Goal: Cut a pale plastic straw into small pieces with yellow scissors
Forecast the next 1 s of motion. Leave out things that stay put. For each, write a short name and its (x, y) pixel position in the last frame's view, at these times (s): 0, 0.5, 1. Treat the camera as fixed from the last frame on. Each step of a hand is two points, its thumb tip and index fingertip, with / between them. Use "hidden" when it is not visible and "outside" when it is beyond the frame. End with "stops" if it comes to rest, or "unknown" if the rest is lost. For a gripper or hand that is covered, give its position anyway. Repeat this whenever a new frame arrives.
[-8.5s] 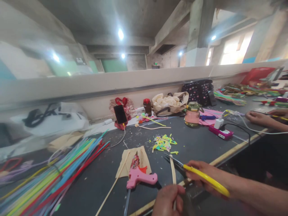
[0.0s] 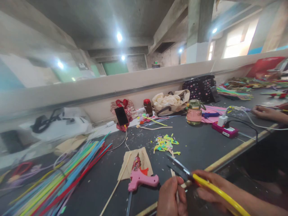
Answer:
pale plastic straw: (176, 188) (180, 182) (178, 183)
left hand: (177, 174)/(182, 182) (183, 180)/(190, 199) (181, 183)/(189, 196)

